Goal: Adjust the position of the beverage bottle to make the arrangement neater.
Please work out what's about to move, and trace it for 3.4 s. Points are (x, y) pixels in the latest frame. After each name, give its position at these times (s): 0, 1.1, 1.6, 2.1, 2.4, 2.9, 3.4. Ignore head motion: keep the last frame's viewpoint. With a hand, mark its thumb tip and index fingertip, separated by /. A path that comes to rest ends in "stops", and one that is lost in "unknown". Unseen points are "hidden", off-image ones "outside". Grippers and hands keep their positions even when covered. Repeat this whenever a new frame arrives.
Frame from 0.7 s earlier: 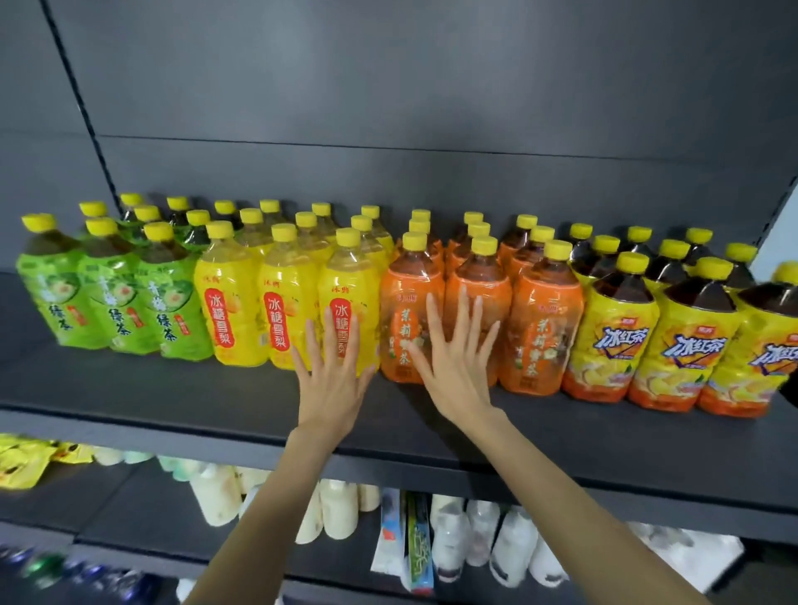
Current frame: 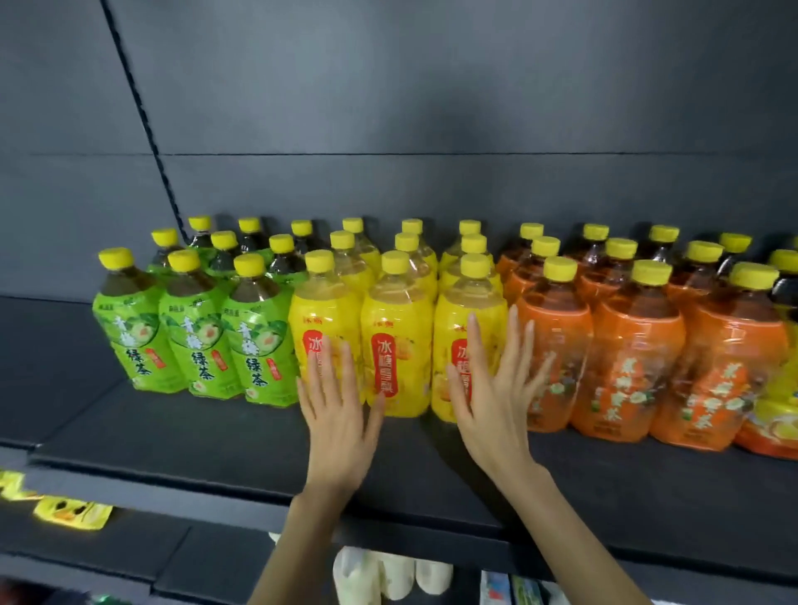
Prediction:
green plum tea bottle with yellow cap: (140, 329) (140, 329) (138, 333) (137, 336) (99, 321) (117, 323) (126, 326)
left hand: (381, 388)/(342, 337) (68, 256)/(97, 258) unknown
right hand: (452, 361)/(474, 309) (210, 332)/(275, 280) (232, 341)/(284, 302) (234, 350)/(278, 312) (239, 343)/(319, 313) (261, 364)/(304, 328) (371, 351)/(442, 323)

